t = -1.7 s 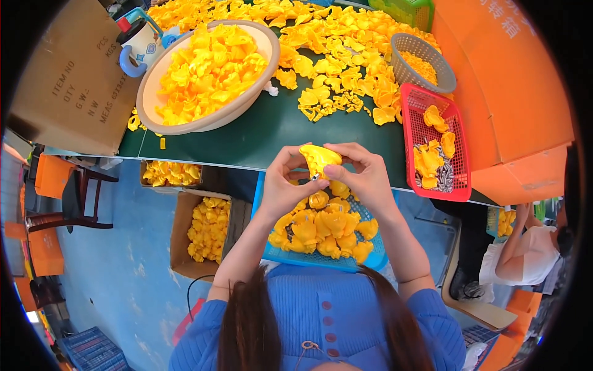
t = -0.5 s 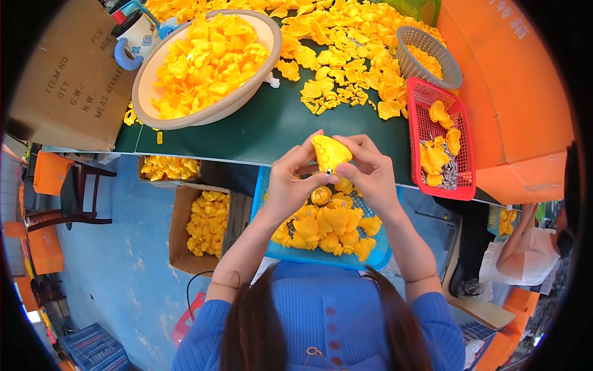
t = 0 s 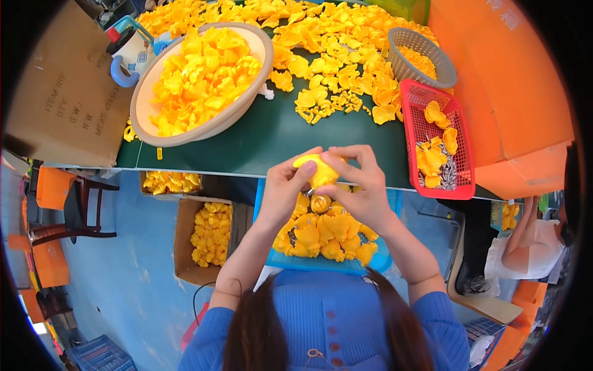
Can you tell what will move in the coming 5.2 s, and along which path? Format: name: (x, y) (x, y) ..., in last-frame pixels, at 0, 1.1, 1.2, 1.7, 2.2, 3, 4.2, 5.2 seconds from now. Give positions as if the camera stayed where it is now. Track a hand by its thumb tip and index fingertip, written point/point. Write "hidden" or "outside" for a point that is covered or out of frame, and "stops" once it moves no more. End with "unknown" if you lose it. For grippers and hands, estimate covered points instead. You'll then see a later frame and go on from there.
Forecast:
yellow plastic toy with metal pin: (317, 171) (303, 180) (303, 183) (308, 197) (326, 173) (323, 189) (320, 191) hidden
left hand: (310, 164)/(318, 152) (309, 209)/(297, 160) (313, 211)/(304, 164) (270, 180)/(311, 176) (334, 213)/(313, 160) (326, 210)/(312, 168) (322, 200)/(320, 186) (273, 204)/(261, 189)
right hand: (322, 192)/(324, 156) (310, 198)/(313, 167) (309, 196)/(314, 169) (324, 195)/(306, 166) (346, 170)/(336, 152) (333, 205)/(331, 172) (328, 208)/(329, 187) (311, 35)/(316, 34)

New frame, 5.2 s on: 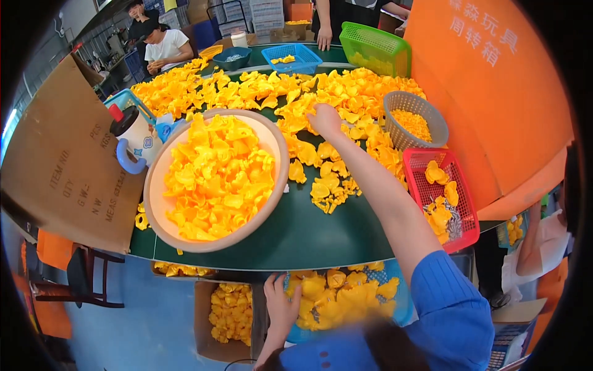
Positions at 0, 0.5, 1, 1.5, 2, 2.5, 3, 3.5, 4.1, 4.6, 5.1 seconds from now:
yellow toy shell with neck: (296, 172) (296, 172) (296, 172) (296, 172) (296, 172) (296, 172) (296, 172) (291, 167) (342, 175) (361, 143) (361, 134)
right hand: (311, 115)/(315, 112) (332, 83)/(333, 85) (345, 81)/(343, 83) (338, 85)/(333, 89) (323, 100)/(319, 92) (323, 128)/(319, 126) (366, 256)/(361, 248) (379, 262)/(373, 255) (356, 192)/(351, 180) (368, 134)/(356, 136) (370, 127)/(365, 140)

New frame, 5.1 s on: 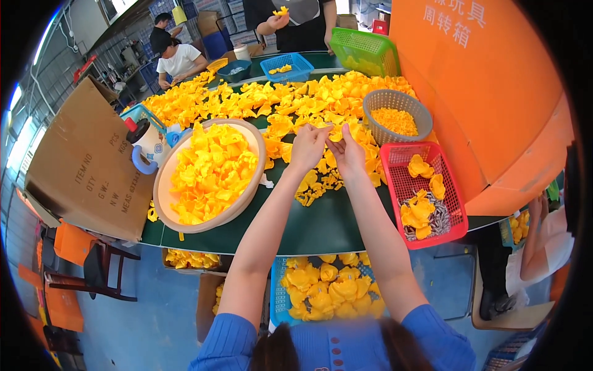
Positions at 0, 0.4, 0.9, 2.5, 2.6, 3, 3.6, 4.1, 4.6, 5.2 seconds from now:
yellow toy shell with neck: (335, 132) (317, 161) (281, 247) (325, 247) (328, 247) (330, 250) (340, 249) (350, 256) (338, 258) (328, 253)
small metal pin: hidden hidden hidden hidden hidden hidden hidden (363, 243) (352, 243) (346, 245)
left hand: (324, 133)/(330, 127) (317, 168)/(310, 152) (278, 260)/(284, 232) (310, 261)/(319, 227) (314, 263)/(321, 228) (318, 252)/(324, 233) (326, 258)/(333, 234) (331, 267)/(347, 238) (321, 266)/(341, 239) (329, 262)/(328, 239)
right hand: (345, 125)/(341, 137) (333, 154)/(317, 160) (330, 185)/(332, 183) (340, 258)/(336, 238) (342, 258)/(339, 238) (434, 194)/(434, 187) (443, 207)/(441, 201) (369, 241)/(365, 237) (358, 246)/(355, 242) (354, 248)/(347, 244)

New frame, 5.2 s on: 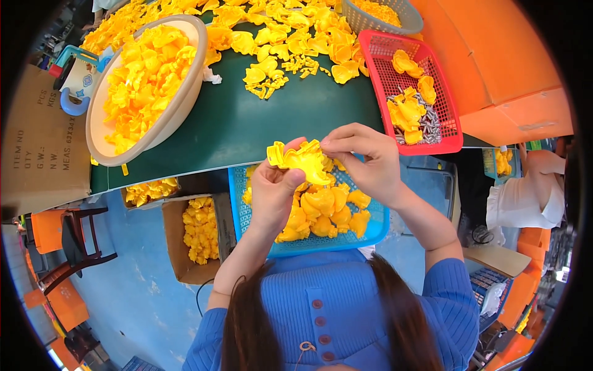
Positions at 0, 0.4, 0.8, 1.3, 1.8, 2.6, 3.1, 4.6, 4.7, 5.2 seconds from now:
yellow toy shell with neck: (301, 160) (288, 159) (290, 155) (288, 158) (295, 160) (272, 149) (273, 149) (244, 140) (233, 143) (180, 176)
small metal pin: (323, 148) (311, 149) (319, 147) (317, 150) (325, 152) hidden hidden (275, 167) (266, 169) (204, 201)
curved yellow toy shell: hidden hidden hidden (410, 68) (416, 66) (292, 166) (294, 166) (257, 158) (248, 161) (185, 192)
left hand: (303, 173)/(298, 140) (273, 166)/(291, 142) (275, 160)/(295, 139) (278, 164)/(292, 141) (290, 168)/(302, 142) (285, 173)/(288, 146) (288, 171)/(290, 147) (279, 162)/(247, 142) (266, 161)/(232, 147) (210, 182)/(168, 182)
right hand: (334, 152)/(326, 147) (320, 158)/(315, 150) (405, 66)/(411, 57) (410, 64)/(413, 61) (425, 58)/(426, 55) (307, 138)/(298, 131) (306, 139)/(301, 134) (260, 137)/(272, 144) (250, 139)/(263, 147) (147, 94)/(164, 85)

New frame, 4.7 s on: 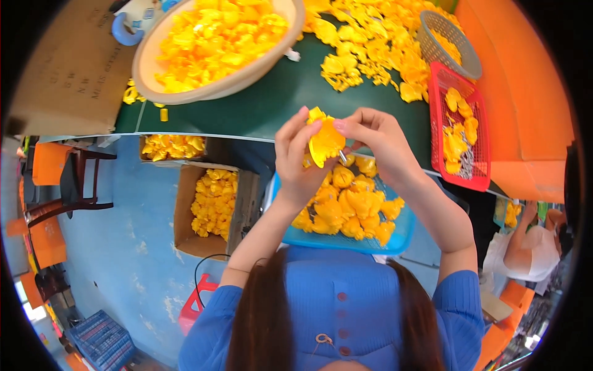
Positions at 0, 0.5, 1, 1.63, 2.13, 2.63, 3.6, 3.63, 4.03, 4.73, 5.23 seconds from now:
yellow toy shell with neck: (317, 121) (246, 136) (245, 141) (323, 143) (339, 148) (359, 164) (355, 165) (355, 165) (355, 168) (359, 155) (366, 173)
small metal pin: (342, 156) (266, 169) (260, 174) (317, 167) (316, 167) (335, 176) (341, 172) (341, 172) (340, 174) (328, 151) (350, 161)
curved yellow toy shell: (326, 143) (247, 153) (243, 155) (309, 144) (324, 145) (342, 153) hidden hidden hidden hidden hidden
yellow toy cover shell: hidden hidden hidden (384, 122) (378, 130) (379, 136) (349, 147) (349, 148) (349, 153) (351, 142) (357, 171)
left hand: (337, 148)/(317, 123) (276, 152)/(231, 138) (272, 160)/(233, 140) (333, 165)/(313, 124) (338, 173)/(333, 134) (355, 187)/(342, 128) (358, 183)/(341, 139) (358, 183)/(341, 139) (356, 189)/(343, 132) (353, 151)/(357, 129) (356, 195)/(353, 147)
right hand: (340, 122)/(346, 134) (233, 41)/(252, 41) (262, 29)/(268, 25) (383, 128)/(388, 114) (384, 145)/(384, 120) (389, 150)/(392, 117) (362, 171)/(361, 138) (362, 172)/(361, 138) (358, 177)/(356, 144) (358, 166)/(362, 134) (366, 202)/(372, 140)

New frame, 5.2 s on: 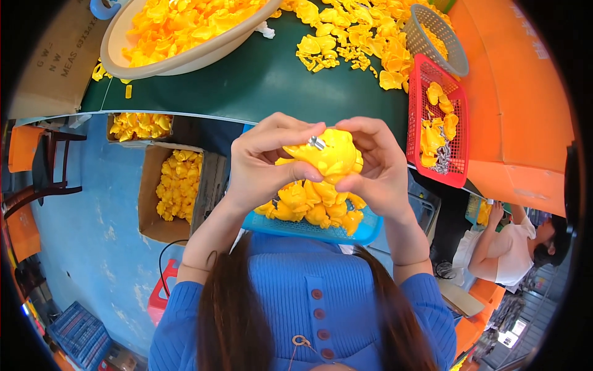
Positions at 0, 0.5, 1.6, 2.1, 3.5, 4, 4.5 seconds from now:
yellow toy shell with neck: (335, 158) (322, 141) (322, 175) hidden hidden hidden hidden
small metal pin: (317, 143) (303, 129) (294, 164) hidden hidden hidden hidden
yellow toy cover shell: (323, 155) (312, 140) (315, 172) hidden hidden hidden hidden
yellow toy shell with neck: hidden hidden hidden hidden (256, 139) (274, 132) (283, 131)
left hand: (321, 182)/(321, 128) (313, 162)/(302, 129) (321, 199)/(321, 150) (306, 176)/(306, 148) (227, 125)/(264, 110) (278, 153)/(271, 104) (302, 159)/(268, 98)
right hand: (332, 190)/(343, 122) (339, 164)/(337, 115) (326, 195)/(338, 158) (318, 23)/(321, 21) (315, 75)/(316, 72) (324, 49)/(326, 46) (297, 118)/(294, 109)

